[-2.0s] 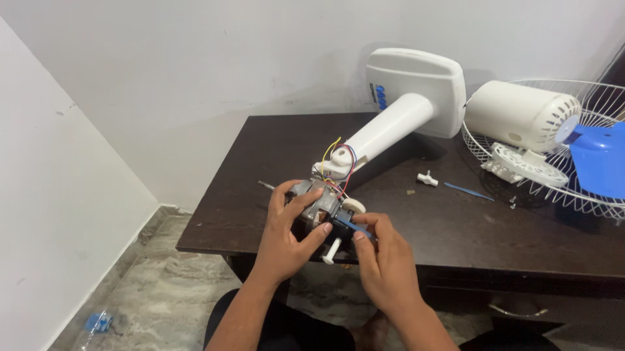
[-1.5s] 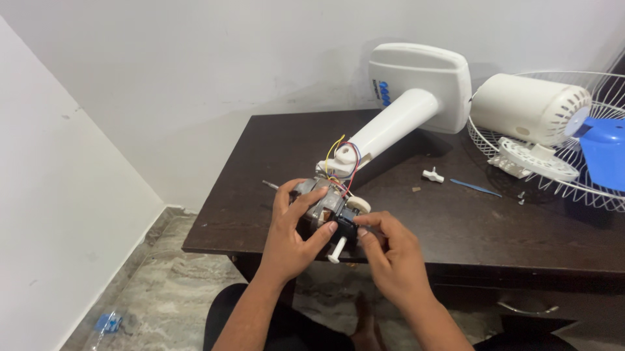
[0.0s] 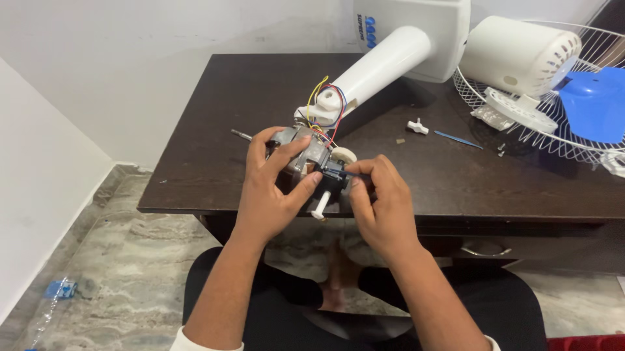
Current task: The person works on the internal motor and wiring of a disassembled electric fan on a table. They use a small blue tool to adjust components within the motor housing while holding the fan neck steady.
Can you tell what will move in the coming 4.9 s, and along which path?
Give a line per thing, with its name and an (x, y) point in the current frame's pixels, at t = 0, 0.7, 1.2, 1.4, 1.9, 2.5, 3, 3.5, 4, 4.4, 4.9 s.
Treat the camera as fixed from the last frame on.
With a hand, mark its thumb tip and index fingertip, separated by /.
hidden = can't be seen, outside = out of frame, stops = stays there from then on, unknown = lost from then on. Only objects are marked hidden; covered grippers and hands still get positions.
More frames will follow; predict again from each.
white fan stand with exposed motor: (356, 83) (350, 108) (353, 86) (353, 77) (343, 69) (341, 78) (352, 72) (332, 70) stops
thin blue tool: (348, 175) (340, 176) (338, 177) (343, 166) (348, 158) (347, 160) (344, 166) (340, 168) (338, 173) stops
left hand: (318, 179)/(307, 142) (315, 182)/(304, 148) (310, 181)/(299, 146) (308, 173)/(302, 134) (334, 109)/(304, 94) (342, 120)/(310, 80) (343, 119)/(317, 74) (330, 113)/(305, 78) (333, 114)/(307, 77) stops
right hand: (355, 180)/(352, 170) (349, 166)/(348, 163) (347, 184)/(345, 176) (353, 170)/(349, 165) (359, 160)/(350, 155) (359, 165)/(353, 165) (350, 174)/(351, 179) (349, 169)/(358, 178) (349, 171)/(353, 181) stops

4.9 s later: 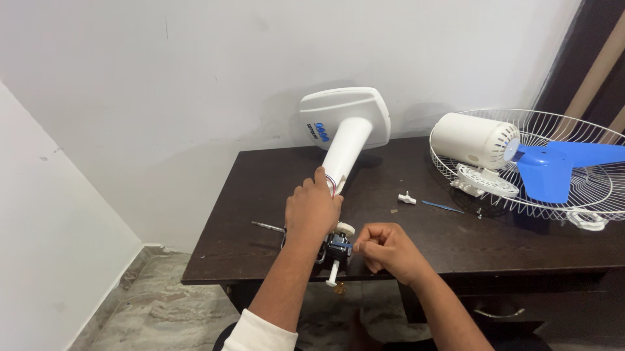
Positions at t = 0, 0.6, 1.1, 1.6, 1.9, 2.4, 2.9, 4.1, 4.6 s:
thin blue tool: (349, 247) (356, 238) (351, 231) (350, 236) (352, 236) (367, 224) (364, 217) hidden hidden
left hand: (339, 200)/(317, 172) (333, 195)/(306, 170) (332, 192)/(306, 169) (334, 190)/(308, 166) (334, 190)/(308, 166) (335, 189)/(309, 166) (344, 186)/(311, 167) stops
right hand: (356, 247)/(361, 253) (362, 241)/(357, 239) (358, 232)/(344, 229) (352, 237)/(350, 234) (353, 238)/(353, 239) (369, 224)/(364, 222) (368, 222)/(366, 213) (334, 239)/(335, 232) (332, 239)/(338, 235)

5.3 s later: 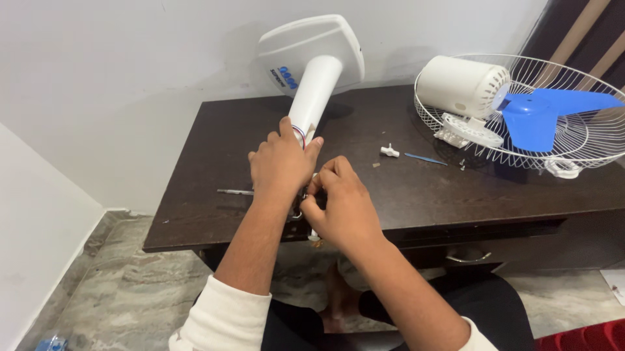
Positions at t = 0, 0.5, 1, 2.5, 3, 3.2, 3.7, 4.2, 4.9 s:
thin blue tool: hidden hidden hidden hidden (350, 177) (350, 177) (360, 191) (380, 217) (336, 198)
left hand: (319, 141)/(284, 122) (317, 138)/(283, 120) (314, 136)/(281, 121) (314, 135)/(279, 119) (315, 135)/(280, 122) (316, 138)/(282, 120) (317, 144)/(286, 123) (315, 141)/(283, 120) (306, 146)/(280, 114)
right hand: (309, 198)/(316, 192) (307, 207)/(311, 192) (308, 201)/(311, 190) (309, 203)/(312, 195) (312, 207)/(315, 196) (365, 165)/(365, 157) (360, 225)/(364, 197) (397, 234)/(388, 224) (343, 203)/(340, 202)

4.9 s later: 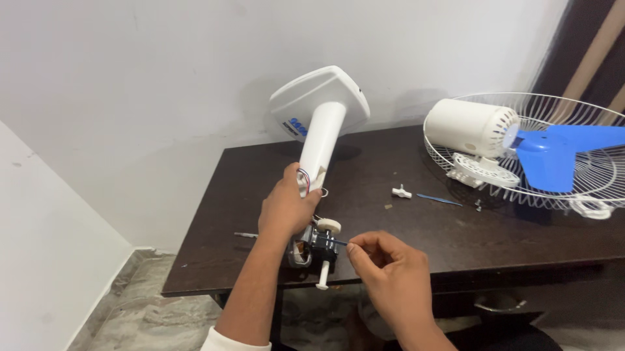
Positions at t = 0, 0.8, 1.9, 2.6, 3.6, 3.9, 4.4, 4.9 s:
white fan stand with exposed motor: (315, 156) (279, 154) (297, 154) (306, 153) stops
thin blue tool: (347, 244) (314, 258) (328, 262) (334, 255) (337, 246) (343, 244) (353, 234) (340, 240)
left hand: (318, 191)/(294, 161) (294, 189)/(264, 166) (311, 195)/(281, 163) (320, 196)/(291, 163) (325, 196)/(298, 164) (322, 195)/(294, 166) stops
right hand: (354, 247)/(352, 246) (322, 261)/(321, 269) (341, 265)/(336, 273) (341, 248)/(343, 253) (345, 245)/(341, 239) (345, 247)/(343, 240) (351, 234)/(350, 238) (351, 239)/(345, 243)

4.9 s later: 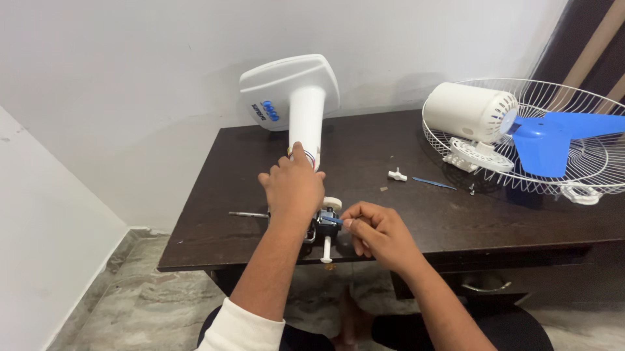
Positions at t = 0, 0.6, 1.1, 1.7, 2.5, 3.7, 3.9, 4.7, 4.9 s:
right hand: (349, 221)/(343, 225) (350, 222)/(348, 228) (350, 219)/(347, 227) (346, 221)/(337, 215) (353, 211)/(353, 221) stops

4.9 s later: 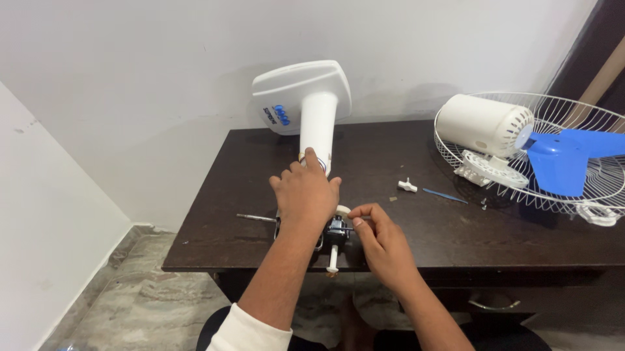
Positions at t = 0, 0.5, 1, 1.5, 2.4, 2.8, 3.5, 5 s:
right hand: (358, 220)/(352, 221) (357, 232)/(354, 230) (356, 223)/(350, 229) (355, 233)/(353, 230) (355, 233)/(349, 226) (353, 234)/(350, 227) (354, 230)/(347, 225) (353, 226)/(351, 229)

